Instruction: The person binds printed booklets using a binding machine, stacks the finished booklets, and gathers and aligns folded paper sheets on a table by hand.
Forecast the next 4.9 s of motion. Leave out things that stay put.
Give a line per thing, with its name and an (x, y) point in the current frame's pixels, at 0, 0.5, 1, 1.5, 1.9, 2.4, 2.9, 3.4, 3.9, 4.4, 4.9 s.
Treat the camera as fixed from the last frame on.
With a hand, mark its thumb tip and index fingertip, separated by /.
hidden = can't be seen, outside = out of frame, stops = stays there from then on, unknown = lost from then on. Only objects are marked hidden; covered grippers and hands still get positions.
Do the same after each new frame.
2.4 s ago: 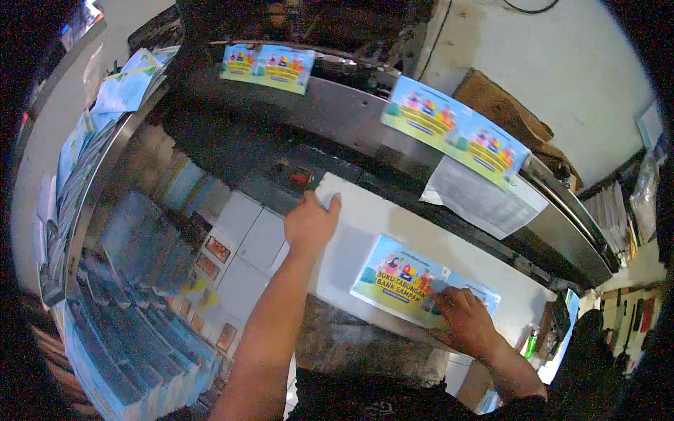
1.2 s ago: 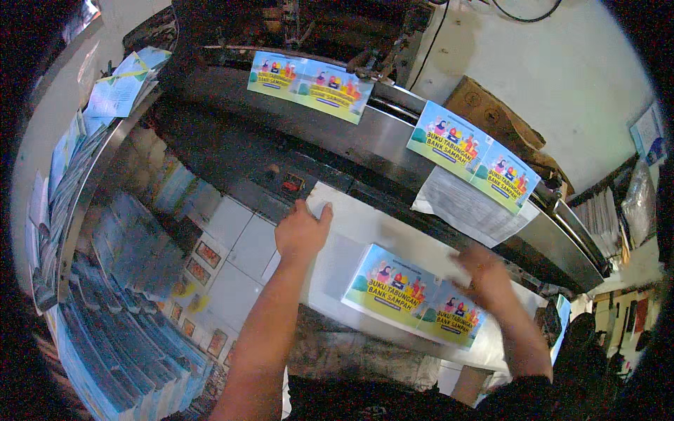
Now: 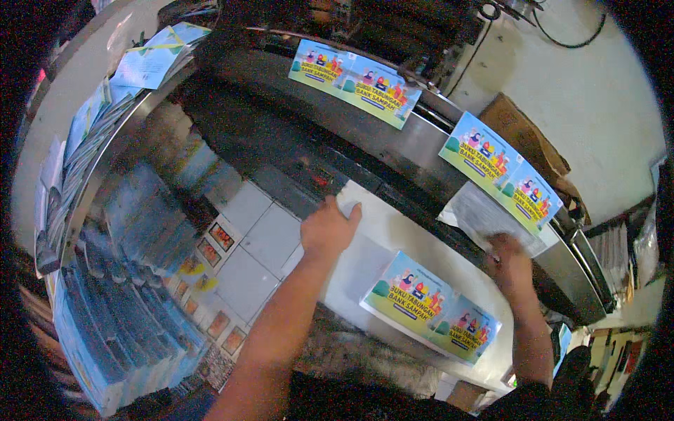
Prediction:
blue and yellow printed booklet: (434, 308) (427, 306) (432, 301) (540, 185) (378, 88) (378, 88) (378, 88) (378, 88) (378, 88) hidden hidden
blue and yellow printed booklet: hidden hidden hidden (433, 309) (433, 309) (428, 308) (430, 303) (533, 124) (356, 84) stops
blue and yellow printed booklet: hidden hidden hidden hidden hidden hidden hidden (437, 306) (437, 309) (460, 286) (513, 176)
left hand: (357, 209)/(329, 208) (357, 207)/(329, 206) (358, 209)/(331, 208) (355, 208)/(327, 207) (354, 207)/(324, 206) (357, 207)/(329, 206) (358, 207)/(331, 206) (358, 208)/(328, 206) (352, 207)/(322, 201) (350, 206)/(318, 196) (354, 207)/(323, 195)
right hand: (487, 262)/(489, 242) (430, 352)/(441, 311) (452, 341)/(452, 326) (576, 204)/(577, 189) (493, 247)/(492, 228) (428, 357)/(440, 322) (444, 349)/(448, 334) (549, 189)/(543, 169) (432, 355)/(441, 318) (503, 296)/(498, 283) (511, 219)/(509, 203)

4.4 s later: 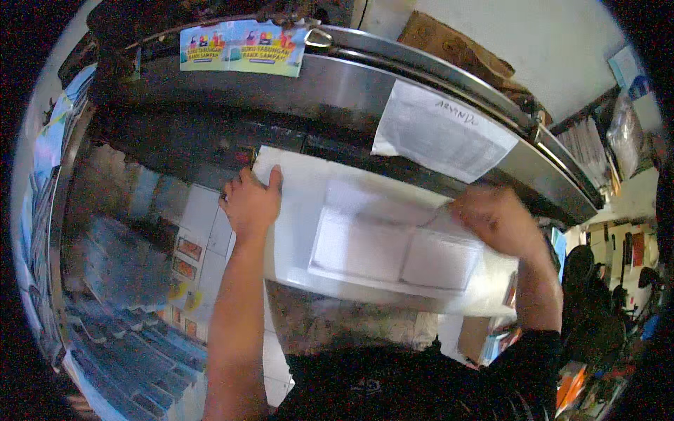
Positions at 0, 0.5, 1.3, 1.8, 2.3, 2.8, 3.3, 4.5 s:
blue and yellow printed booklet: (400, 226) (440, 81) (221, 50) (221, 50) (221, 50) hidden hidden hidden
blue and yellow printed booklet: hidden (400, 253) (387, 249) (425, 65) (245, 49) (245, 49) (245, 49) hidden
blue and yellow printed booklet: hidden hidden hidden (398, 248) (391, 249) (414, 185) (422, 76) (244, 48)
blue and yellow printed booklet: hidden hidden hidden hidden hidden (386, 257) (386, 257) (393, 227)
left hand: (277, 171)/(245, 173) (282, 170)/(250, 170) (284, 167)/(257, 169) stops
right hand: (471, 221)/(461, 207) (458, 132)/(451, 115) (458, 257)/(451, 244) (463, 107)/(450, 88) (420, 294)/(413, 250) (490, 166)/(486, 155) (449, 118)/(438, 101) (475, 207)/(476, 200)

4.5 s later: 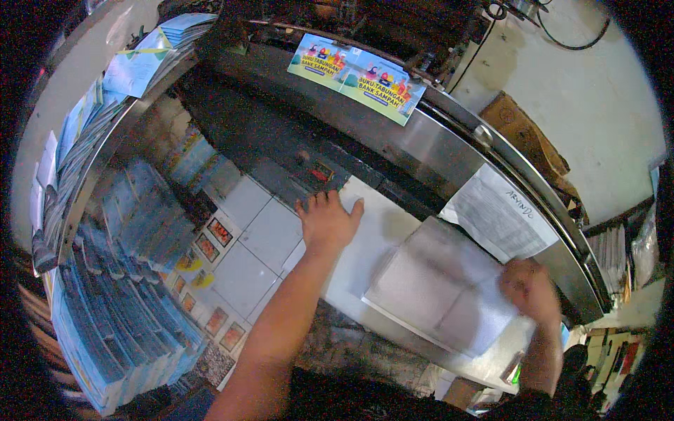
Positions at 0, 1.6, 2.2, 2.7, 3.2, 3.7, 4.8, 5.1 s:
blue and yellow printed booklet: (448, 284) (355, 77) (355, 77) hidden hidden hidden hidden hidden
blue and yellow printed booklet: hidden (508, 166) (355, 79) (355, 79) (355, 79) (346, 76) hidden hidden
blue and yellow printed booklet: hidden (432, 304) (428, 300) (542, 173) (512, 181) stops
blue and yellow printed booklet: hidden hidden hidden (432, 303) (432, 303) (432, 303) (442, 279) (527, 277)
left hand: (355, 203)/(328, 197) (355, 203)/(328, 198) (354, 203)/(327, 197) (353, 204)/(327, 199) (356, 201)/(330, 197) (322, 73)/(328, 80) outside/(452, 398) outside
right hand: (508, 284)/(510, 278) (517, 202)/(515, 186) (436, 344)/(439, 303) (571, 192)/(570, 175) (485, 276)/(485, 257) (490, 356)/(499, 341) (458, 347)/(466, 330) (565, 304)/(578, 292)

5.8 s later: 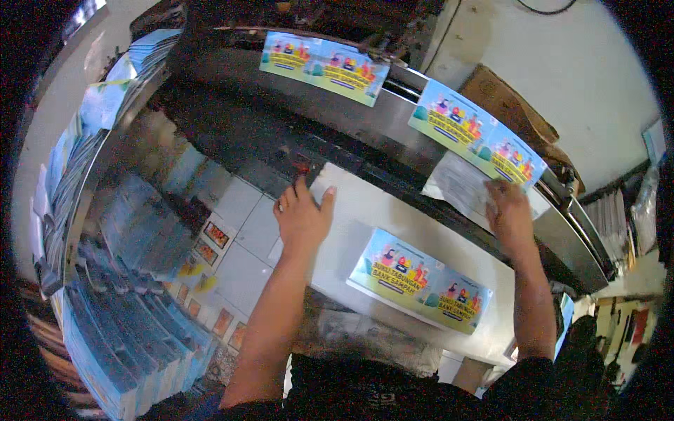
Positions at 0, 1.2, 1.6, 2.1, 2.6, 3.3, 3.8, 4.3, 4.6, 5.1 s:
blue and yellow printed booklet: (481, 137) (300, 70) (300, 70) hidden hidden hidden hidden hidden hidden hidden
blue and yellow printed booklet: (423, 281) (485, 96) (320, 67) (320, 67) (320, 67) (320, 67) hidden hidden hidden hidden
blue and yellow printed booklet: hidden (424, 282) (415, 279) (409, 275) (494, 128) (318, 70) (318, 70) (318, 70) (318, 70) hidden
blue and yellow printed booklet: hidden hidden hidden hidden (422, 279) (413, 277) (515, 69) (319, 70) stops
left hand: (327, 193)/(295, 179) (328, 191)/(307, 192) stops
right hand: (486, 209)/(485, 188) (521, 151)/(516, 130) (432, 317)/(436, 282) (461, 294)/(458, 280) (513, 162)/(507, 144) (431, 317)/(431, 286) (541, 142)/(537, 113) (431, 318)/(436, 276) (425, 324)/(434, 284) (473, 286)/(466, 274)

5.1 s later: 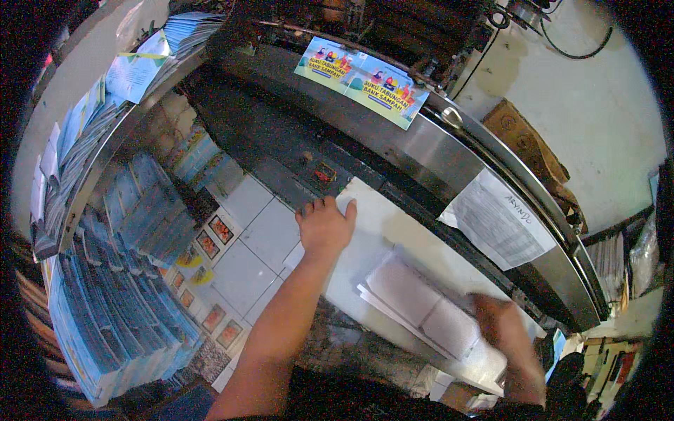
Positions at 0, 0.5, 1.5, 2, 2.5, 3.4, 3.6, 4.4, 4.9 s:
blue and yellow printed booklet: (432, 310) (512, 176) (360, 83) (360, 83) (360, 83) hidden hidden hidden hidden
blue and yellow printed booklet: hidden (432, 305) (550, 147) (339, 71) (339, 71) (339, 71) (339, 71) hidden hidden
blue and yellow printed booklet: hidden hidden (428, 303) (424, 300) (423, 297) (503, 174) stops
blue and yellow printed booklet: hidden hidden hidden hidden hidden (422, 304) (425, 302) (545, 126) (372, 82)
right hand: (482, 313)/(476, 301) (529, 220)/(521, 199) (579, 208)/(579, 181) (445, 321)/(447, 290) (460, 327)/(458, 315) (453, 312)/(460, 282) (431, 343)/(444, 304) (551, 185)/(547, 165) (430, 346)/(437, 309)

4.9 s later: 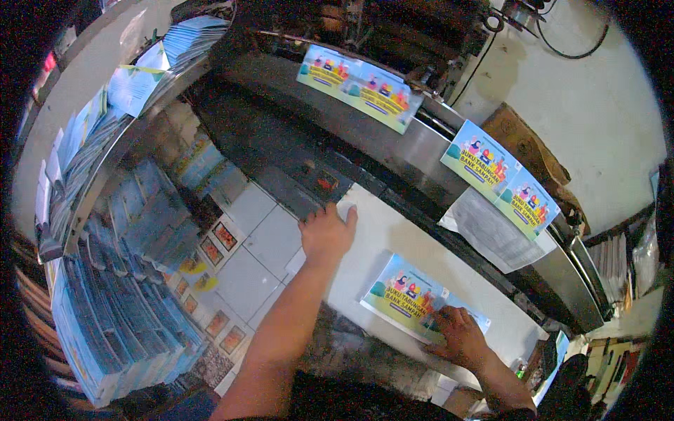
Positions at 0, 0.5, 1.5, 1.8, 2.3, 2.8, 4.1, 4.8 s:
blue and yellow printed booklet: (424, 304) (425, 303) (362, 89) (362, 89) (362, 89) (362, 89) hidden hidden
blue and yellow printed booklet: hidden hidden (424, 305) (428, 300) (532, 125) (499, 176) (499, 176) hidden
blue and yellow printed booklet: hidden hidden hidden hidden (430, 306) (424, 303) (365, 90) (365, 90)
right hand: (430, 349)/(437, 312) (432, 346)/(438, 313) (437, 336)/(445, 305) (452, 337)/(451, 316) (553, 185)/(546, 163) (430, 345)/(443, 309) (460, 300)/(465, 273) (464, 324)/(463, 311)

